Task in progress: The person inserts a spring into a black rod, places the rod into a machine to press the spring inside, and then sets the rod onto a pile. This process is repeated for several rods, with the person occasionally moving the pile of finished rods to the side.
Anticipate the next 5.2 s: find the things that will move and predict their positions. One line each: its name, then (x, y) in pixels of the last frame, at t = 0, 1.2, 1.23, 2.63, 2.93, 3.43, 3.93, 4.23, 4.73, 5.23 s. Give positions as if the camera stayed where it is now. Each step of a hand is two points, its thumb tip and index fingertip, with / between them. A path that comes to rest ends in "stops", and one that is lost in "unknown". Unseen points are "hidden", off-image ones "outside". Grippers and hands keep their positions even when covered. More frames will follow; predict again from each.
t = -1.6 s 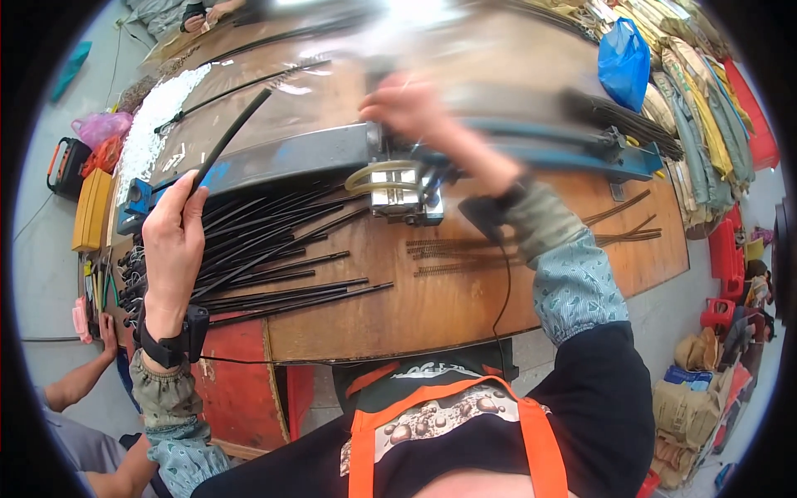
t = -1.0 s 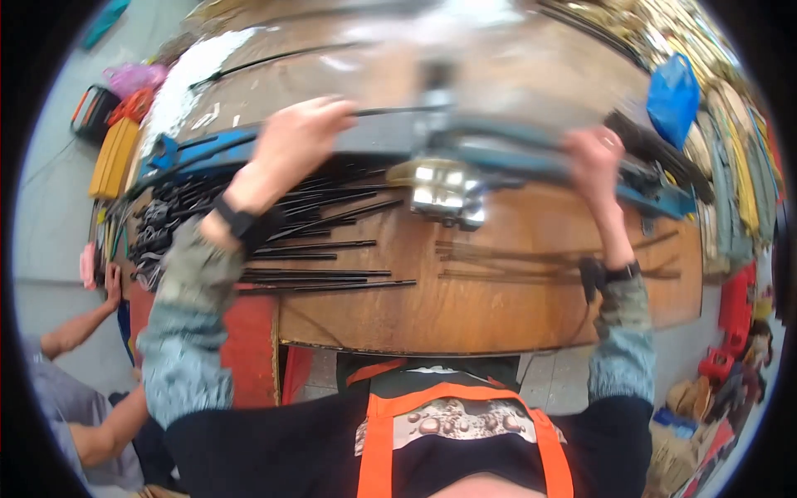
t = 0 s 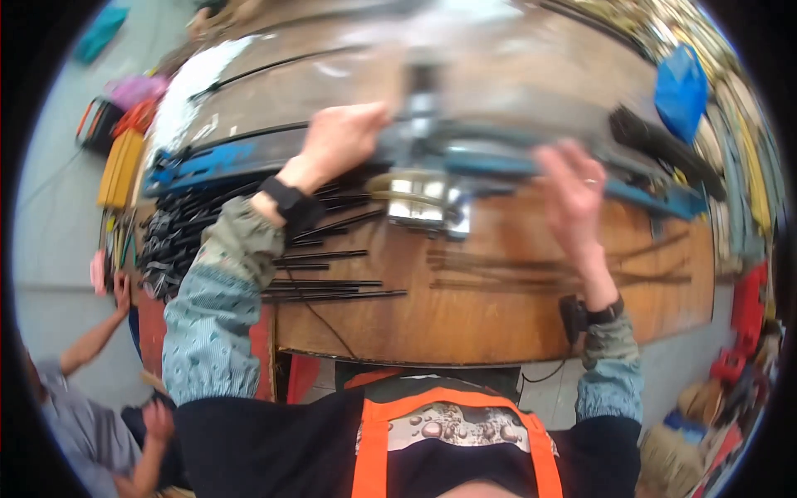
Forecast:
black rod: (284, 128) hidden hidden (298, 59) stops
black rod: (311, 298) (278, 310) (272, 309) (535, 196) (459, 203) (367, 227) (238, 107) (212, 153) (227, 147) (256, 132)
long coil spring: (542, 285) (543, 299) (546, 298) (612, 270) (591, 251) (541, 247) (462, 75) (374, 30) (393, 57) (510, 129)
left hand: (383, 121)/(374, 124) (359, 296)/(347, 294) (358, 298)/(346, 296) (497, 184)/(531, 175) (451, 194)/(488, 183) (394, 215)/(428, 198) (232, 130)/(237, 94) (205, 173)/(203, 146) (231, 156)/(231, 132) (393, 122)/(379, 120)
right hand: (547, 176)/(548, 157) (456, 297)/(455, 289) (449, 295)/(449, 288) (586, 217)/(616, 194) (549, 211)/(568, 185) (503, 229)/(512, 205) (438, 109)/(437, 100) (394, 97)/(400, 89) (439, 102)/(442, 99) (571, 140)/(575, 143)

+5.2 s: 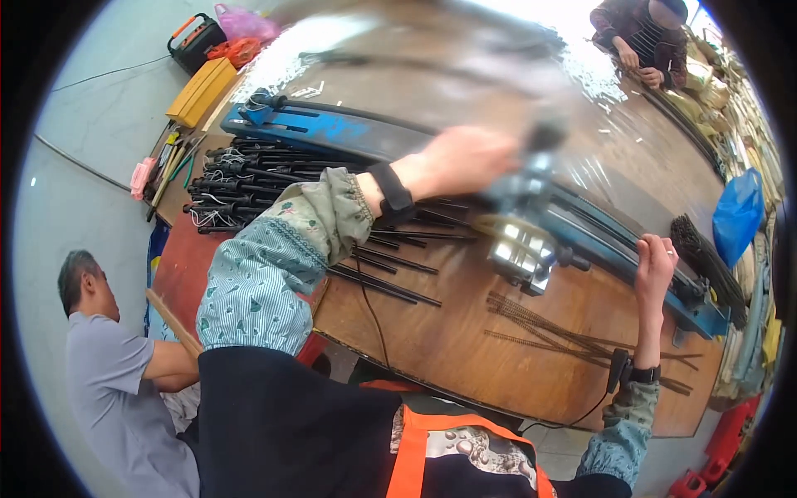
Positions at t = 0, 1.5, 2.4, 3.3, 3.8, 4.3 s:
black rod: (389, 120) (440, 140) hidden (450, 117) stops
black rod: (367, 279) (367, 279) (347, 280) (450, 258) (635, 265) (609, 253)
long coil spring: (595, 209) (603, 225) hidden hidden hidden hidden
long coil spring: hidden (586, 346) (579, 346) (615, 389) (647, 362) (646, 339)
left hand: (510, 166)/(498, 159) (499, 160)/(492, 155) (433, 297)/(432, 289) (502, 328)/(502, 319) (599, 248)/(623, 260) (580, 233)/(607, 240)
right hand: (641, 237)/(642, 241) (569, 269)/(575, 259) (509, 315)/(510, 316) (541, 351)/(554, 329) (623, 312)/(660, 290) (620, 301)/(651, 282)

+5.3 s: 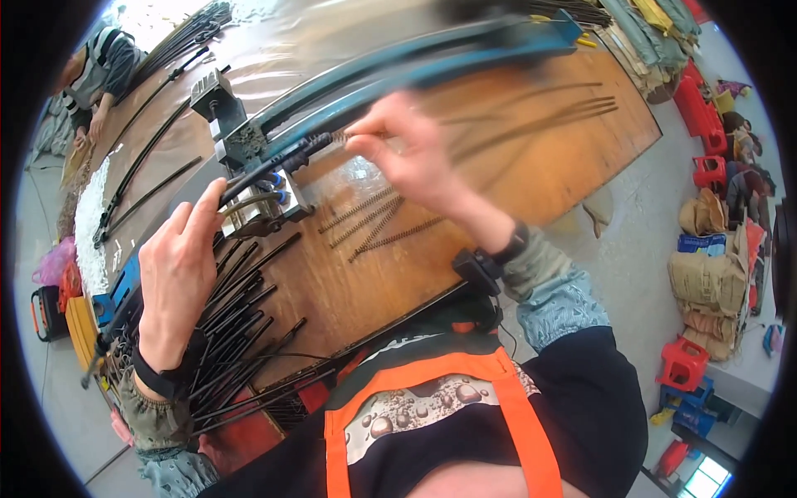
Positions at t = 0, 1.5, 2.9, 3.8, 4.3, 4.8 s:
black rod: (193, 227) (91, 197) (125, 241) (148, 218) (138, 219) hidden
long coil spring: (405, 122) (240, 55) (316, 91) (332, 82) hidden hidden
left hand: (216, 220)/(223, 182) (98, 214)/(91, 193) (207, 160)/(200, 165) (204, 163)/(199, 170) (195, 161)/(193, 164) (250, 281)/(244, 279)
right hand: (355, 142)/(355, 137) (279, 106)/(275, 99) (368, 56)/(377, 55) (346, 144)/(333, 127) (360, 214)/(354, 196) (365, 231)/(360, 226)

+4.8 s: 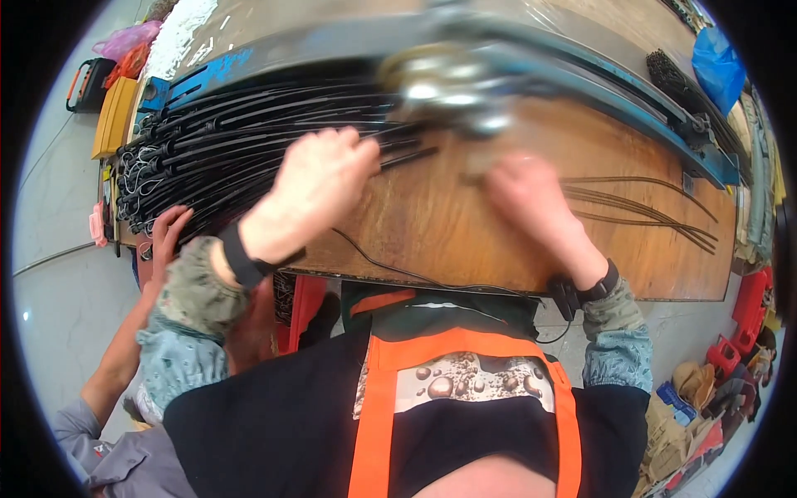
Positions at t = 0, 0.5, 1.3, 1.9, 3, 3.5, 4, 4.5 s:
black rod: (299, 199) (317, 233) (479, 67) (423, 83) (349, 134) (350, 160) (372, 152) outside
long coil spring: (592, 189) (588, 195) (645, 179) (635, 186) (615, 191) (613, 190) (616, 205) outside
left hand: (360, 155)/(357, 148) (387, 213)/(386, 203) (475, 85)/(542, 70) (456, 85)/(501, 78) (373, 147)/(390, 121) (383, 176)/(392, 164) (387, 156)/(429, 132) (221, 8)/outside
right hand: (496, 189)/(498, 181) (476, 199)/(469, 178) (606, 159)/(626, 132) (578, 132)/(587, 103) (550, 150)/(553, 142) (528, 180)/(535, 177) (555, 183)/(558, 165) (504, 18)/(500, 10)

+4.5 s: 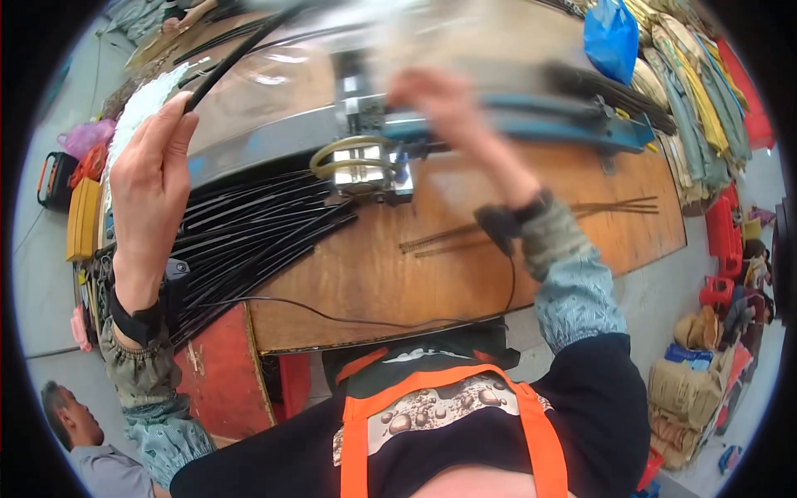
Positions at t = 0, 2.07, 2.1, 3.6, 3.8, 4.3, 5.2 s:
black rod: (187, 110) (233, 134) (233, 133) hidden hidden hidden hidden
black rod: hidden hidden hidden (272, 293) (292, 300) (331, 273) (306, 276)
long coil spring: (380, 37) (442, 100) (442, 100) hidden hidden hidden hidden
long coil spring: hidden (521, 215) (521, 215) (521, 222) (539, 224) (601, 217) (599, 240)
left hand: (185, 130)/(184, 106) (313, 111)/(305, 116) (314, 111)/(306, 115) (331, 272)/(334, 255) (358, 283)/(370, 261) (430, 272)/(450, 247) (422, 283)/(420, 271)
right hand: (397, 93)/(394, 86) (488, 123)/(484, 109) (482, 134)/(479, 117) (434, 250)/(429, 243) (470, 239)/(462, 234) (543, 241)/(537, 221) (500, 260)/(483, 238)

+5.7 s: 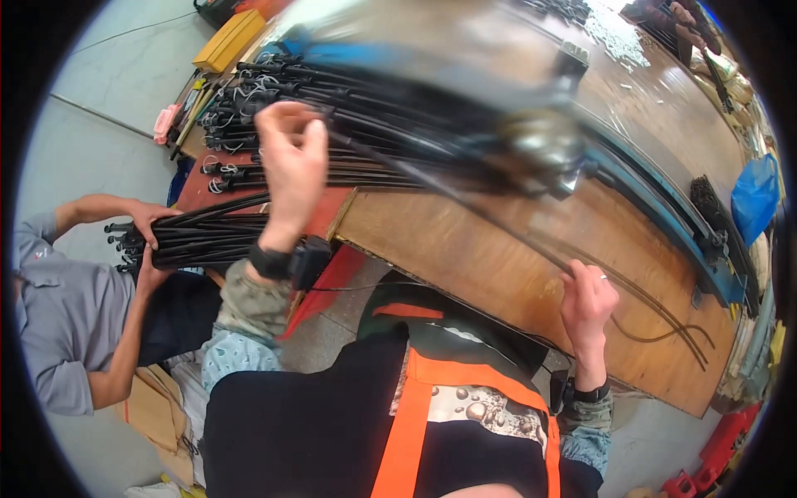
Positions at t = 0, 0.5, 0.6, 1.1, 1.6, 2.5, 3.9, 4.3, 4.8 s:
black rod: (417, 177) (417, 127) (410, 170) (537, 242) (531, 168) (498, 133) outside outside (413, 9)
long coil spring: (648, 336) (646, 310) (638, 308) (656, 304) (667, 278) (644, 235) (597, 38) (586, 46) (575, 37)
left hand: (321, 122)/(306, 105) (318, 163)/(294, 134) (436, 272)/(461, 263) (551, 243)/(587, 237) (545, 188)/(587, 189) (560, 156)/(595, 160) outside outside (419, 13)/outside
right hand: (564, 271)/(571, 264) (569, 263)/(573, 254) (558, 267)/(564, 258) (627, 264)/(652, 251) (622, 231)/(648, 211) (649, 246)/(656, 239) (578, 65)/(570, 58) (537, 81)/(545, 79) (545, 76)/(545, 72)

